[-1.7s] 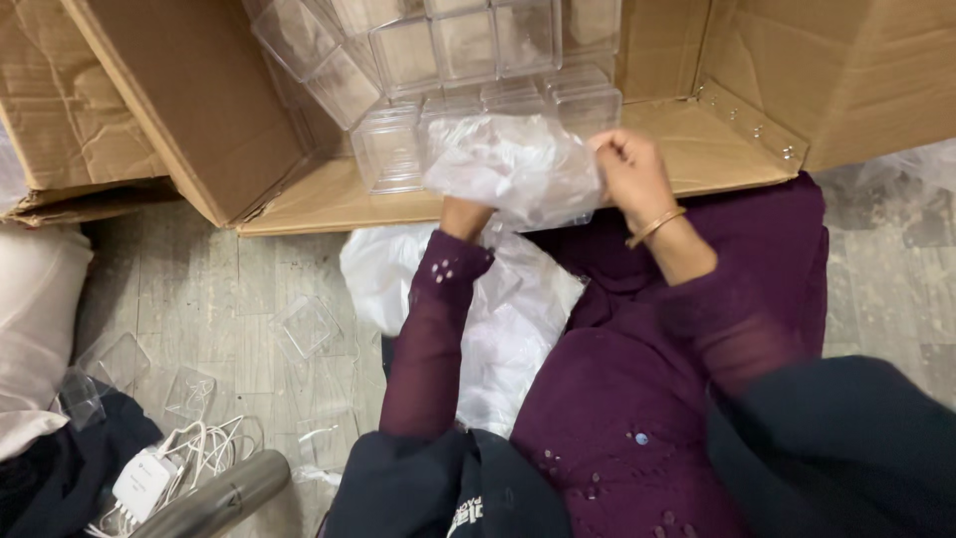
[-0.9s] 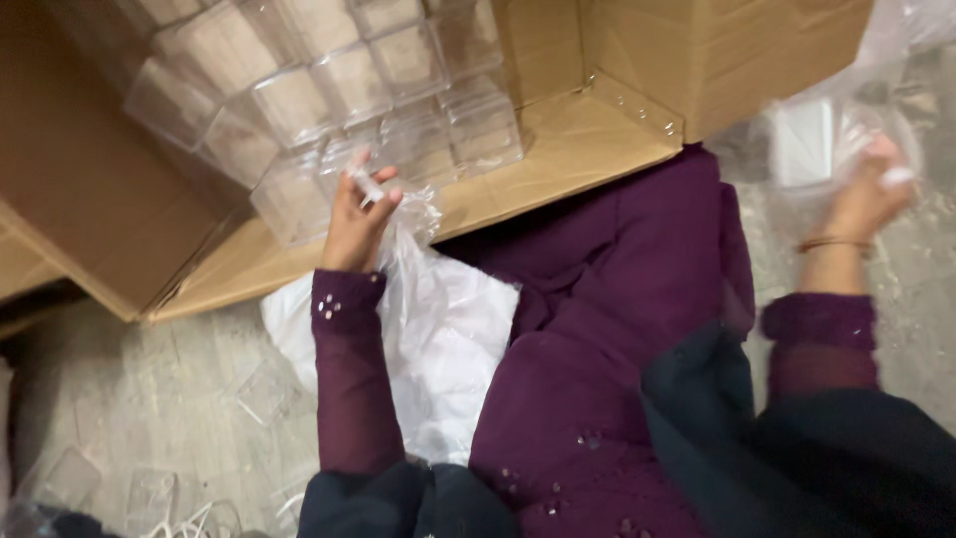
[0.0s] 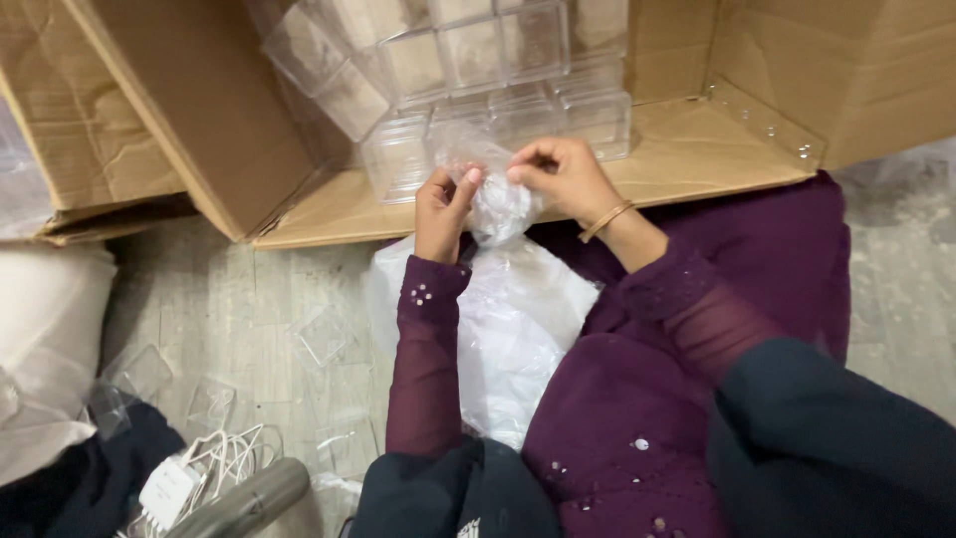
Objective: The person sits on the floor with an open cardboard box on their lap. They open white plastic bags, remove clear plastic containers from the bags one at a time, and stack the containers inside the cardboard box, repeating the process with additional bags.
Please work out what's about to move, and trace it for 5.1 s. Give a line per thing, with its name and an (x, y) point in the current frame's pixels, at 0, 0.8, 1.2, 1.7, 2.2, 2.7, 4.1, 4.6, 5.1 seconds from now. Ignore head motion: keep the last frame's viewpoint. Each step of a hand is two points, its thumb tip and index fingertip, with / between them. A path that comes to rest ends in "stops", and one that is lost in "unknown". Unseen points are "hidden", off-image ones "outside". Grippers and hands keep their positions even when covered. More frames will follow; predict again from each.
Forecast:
bunch of thin white plastic bags: (471, 239) (313, 347) (331, 158) (463, 245) (479, 254) (483, 249) (499, 289) (393, 229) (432, 209)
thin translucent plastic bag: (496, 194) (546, 150) (517, 151) (550, 223) (540, 211) (528, 192) (517, 235) (937, 216) hidden
left hand: (473, 171)/(477, 169) (282, 345)/(273, 358) (332, 128)/(334, 116) (501, 194)/(509, 169) (510, 200)/(496, 193) (491, 194)/(482, 165) (474, 180)/(467, 181) (351, 194)/(322, 168) (417, 203)/(335, 136)
right hand: (510, 173)/(511, 163) (564, 144)/(565, 138) (536, 146)/(534, 143) (538, 188)/(533, 184) (533, 181)/(520, 165) (536, 141)/(524, 139) (537, 162)/(509, 196) outside unknown

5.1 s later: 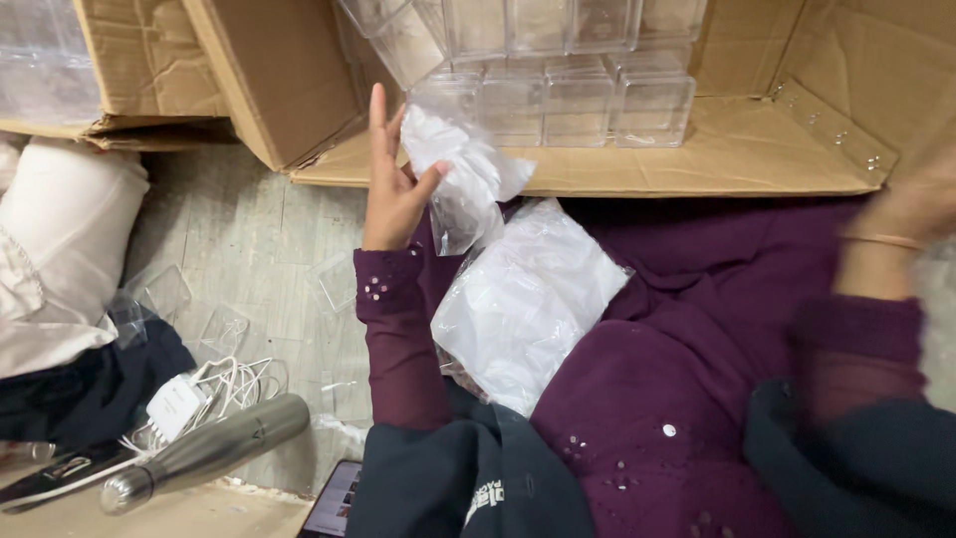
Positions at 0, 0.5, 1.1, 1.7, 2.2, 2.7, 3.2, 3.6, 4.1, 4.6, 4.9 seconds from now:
bunch of thin white plastic bags: (460, 176) (490, 159) (544, 79) (523, 71) (500, 187) (527, 204) (522, 200) (525, 188) (489, 179) (493, 182) (501, 235)
clear plastic container: (445, 105) (445, 105) (445, 105) (445, 105) (445, 105) (445, 105) (445, 105) (445, 105) (445, 105) (471, 53) (474, 98)
left hand: (446, 168)/(377, 89) (485, 171)/(422, 70) (463, 124)/(430, 53) (357, 158)/(448, 167) (475, 130)/(478, 96) (504, 133)/(513, 105) (476, 100)/(481, 91) (478, 102)/(485, 107) (473, 103)/(460, 119) (467, 71)/(462, 57) (456, 116)/(466, 121)

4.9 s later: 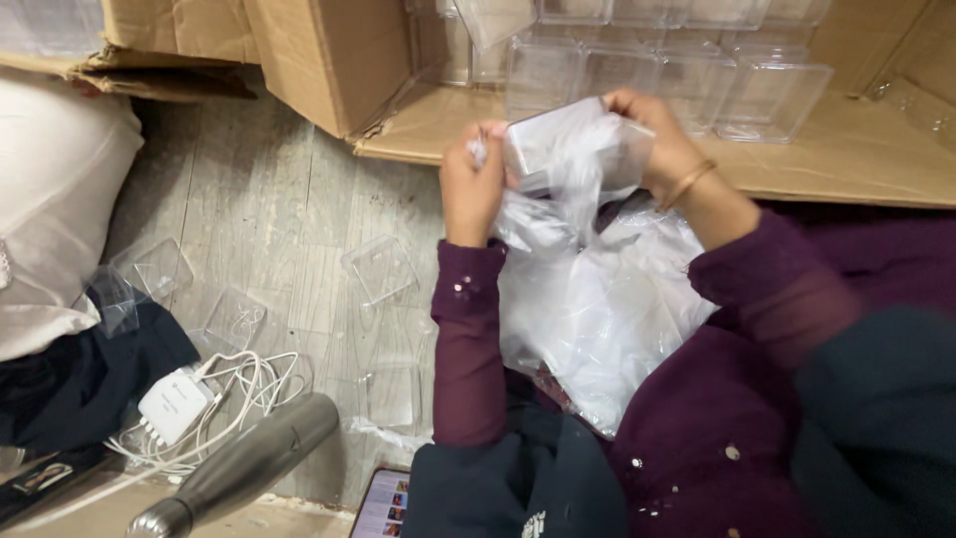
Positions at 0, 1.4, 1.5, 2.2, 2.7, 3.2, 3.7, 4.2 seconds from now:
bunch of thin white plastic bags: (538, 254) (462, 237) (460, 236) (450, 204) (501, 245) (516, 262) (540, 247) (546, 253)
clear plastic container: (496, 18) (530, 81) (547, 114) (573, 107) stops
clear plastic container: hidden outside outside (425, 71) (433, 63) hidden hidden hidden
clear plastic container: hidden hidden hidden outside (656, 112) (641, 104) stops
left hand: (503, 130)/(510, 134) (492, 125)/(456, 116) (515, 148)/(483, 133) (425, 96)/(388, 84) (533, 155)/(487, 141) (490, 117)/(488, 128) (527, 133)/(530, 131) (479, 138)/(498, 152)
right hand: (605, 122)/(595, 109) (912, 130)/(914, 146) (918, 107)/(927, 121) outside (645, 125)/(653, 73) (637, 97)/(628, 81) (563, 163)/(560, 162) (594, 136)/(587, 160)

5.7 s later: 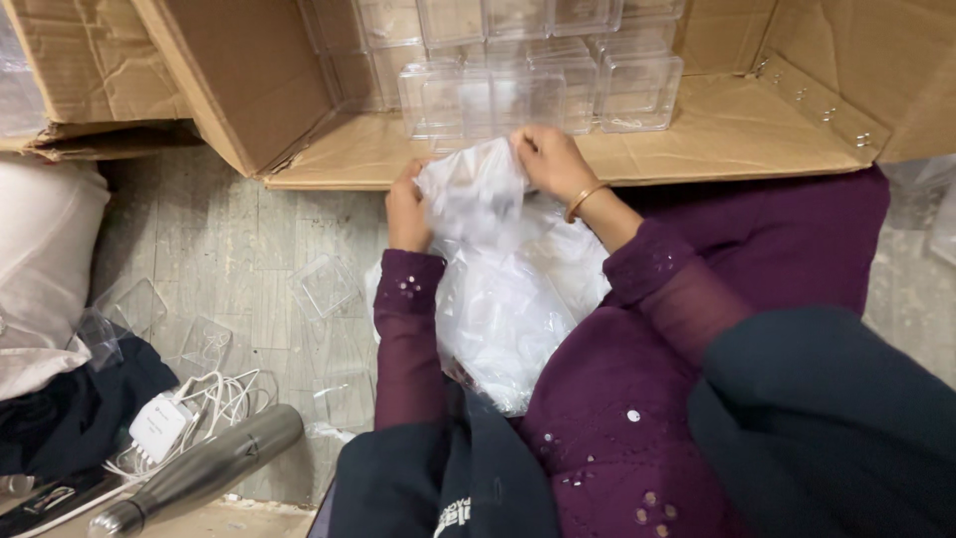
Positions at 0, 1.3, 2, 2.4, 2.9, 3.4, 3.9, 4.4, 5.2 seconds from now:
bunch of thin white plastic bags: (485, 284) (498, 267) (493, 266) (475, 196) (494, 279) (497, 260) (428, 214) (388, 215) (437, 194)
clear plastic container: (529, 105) (529, 105) (529, 105) (519, 109) (536, 182) (580, 263) (917, 269) hidden hidden
thin translucent plastic bag: hidden hidden (494, 228) (508, 140) (530, 201) (574, 245) (917, 268) hidden hidden
left hand: (441, 173)/(437, 160) (483, 164)/(497, 156) (437, 174)/(448, 191) (466, 115)/(471, 93) (478, 164)/(484, 160) (525, 141)/(505, 120) (416, 143)/(412, 141) (350, 160)/(357, 147) (413, 138)/(428, 152)
right hand: (510, 144)/(507, 146) (771, 134)/(754, 133) (543, 158)/(535, 190) (562, 89)/(545, 68) (572, 152)/(564, 147) (616, 172)/(598, 196) (955, 283)/(942, 292) outside (455, 122)/(449, 126)

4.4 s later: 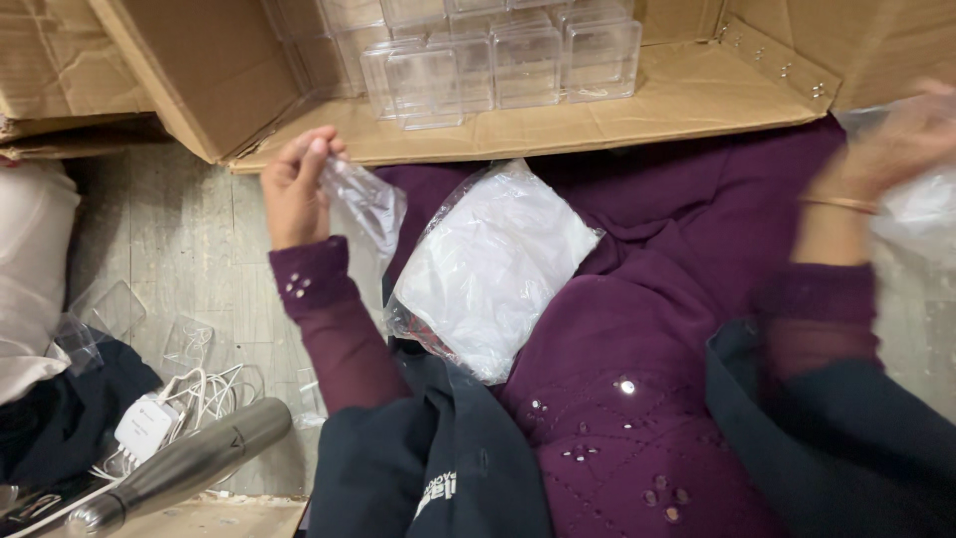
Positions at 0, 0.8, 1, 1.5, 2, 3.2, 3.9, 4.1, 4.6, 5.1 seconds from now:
bunch of thin white plastic bags: (363, 202) (412, 178) (426, 191) (441, 131) (442, 157) hidden hidden hidden hidden hidden
clear packet of white bags: (493, 269) (493, 269) (493, 269) (493, 269) (493, 269) (493, 269) (508, 278) (507, 277) (512, 289) (481, 342)
flat stack of white plastic bags: hidden hidden hidden hidden hidden hidden hidden hidden (548, 205) (704, 19)
clear plastic container: (424, 90) (424, 90) (424, 90) (432, 95) (430, 144) hidden hidden hidden hidden hidden
left hand: (320, 146)/(326, 133) (384, 121)/(400, 135) (345, 128)/(363, 145) (394, 80)/(390, 85) (381, 156)/(389, 154) (433, 158)/(433, 159) (492, 217)/(480, 199) (491, 221)/(477, 197) (533, 223)/(538, 174) (433, 203)/(445, 185)
right hand: (926, 78)/(946, 59) (424, 101)/(419, 106) (431, 118)/(444, 141) (475, 67)/(459, 59) (463, 104)/(458, 105) unknown

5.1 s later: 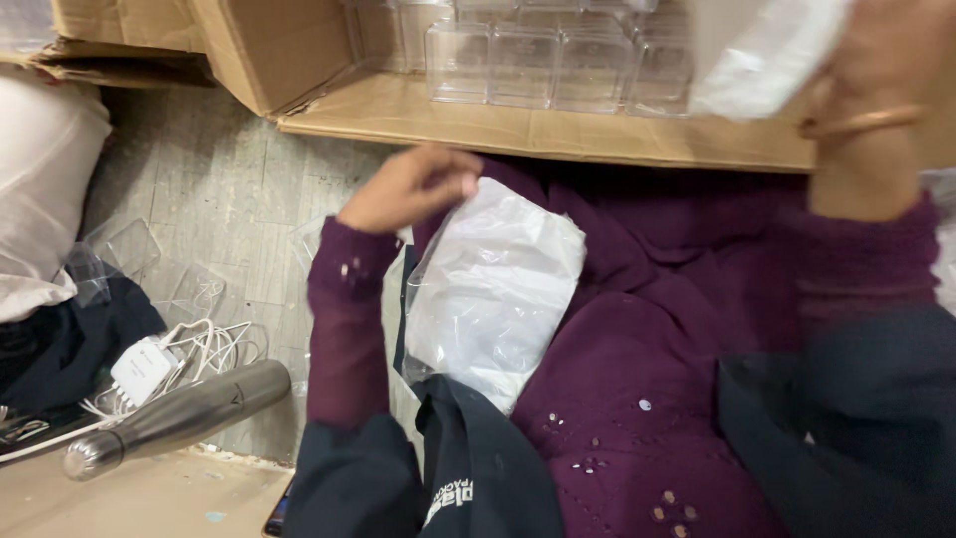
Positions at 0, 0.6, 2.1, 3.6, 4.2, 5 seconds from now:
flat stack of white plastic bags: (765, 52) (465, 210) (505, 226) (534, 226) (534, 255) (534, 261)
clear plastic container: hidden (524, 71) (524, 71) (547, 127) (540, 162) (538, 156)
left hand: (468, 192)/(480, 176) (453, 139)/(458, 115) (453, 105)/(472, 115) (502, 105)/(489, 107) (482, 147)/(495, 147) (495, 175)/(486, 143)
right hand: outside (478, 247)/(464, 210) (572, 96)/(578, 128) (598, 114)/(593, 102) (592, 145)/(591, 123) (599, 156)/(589, 111)

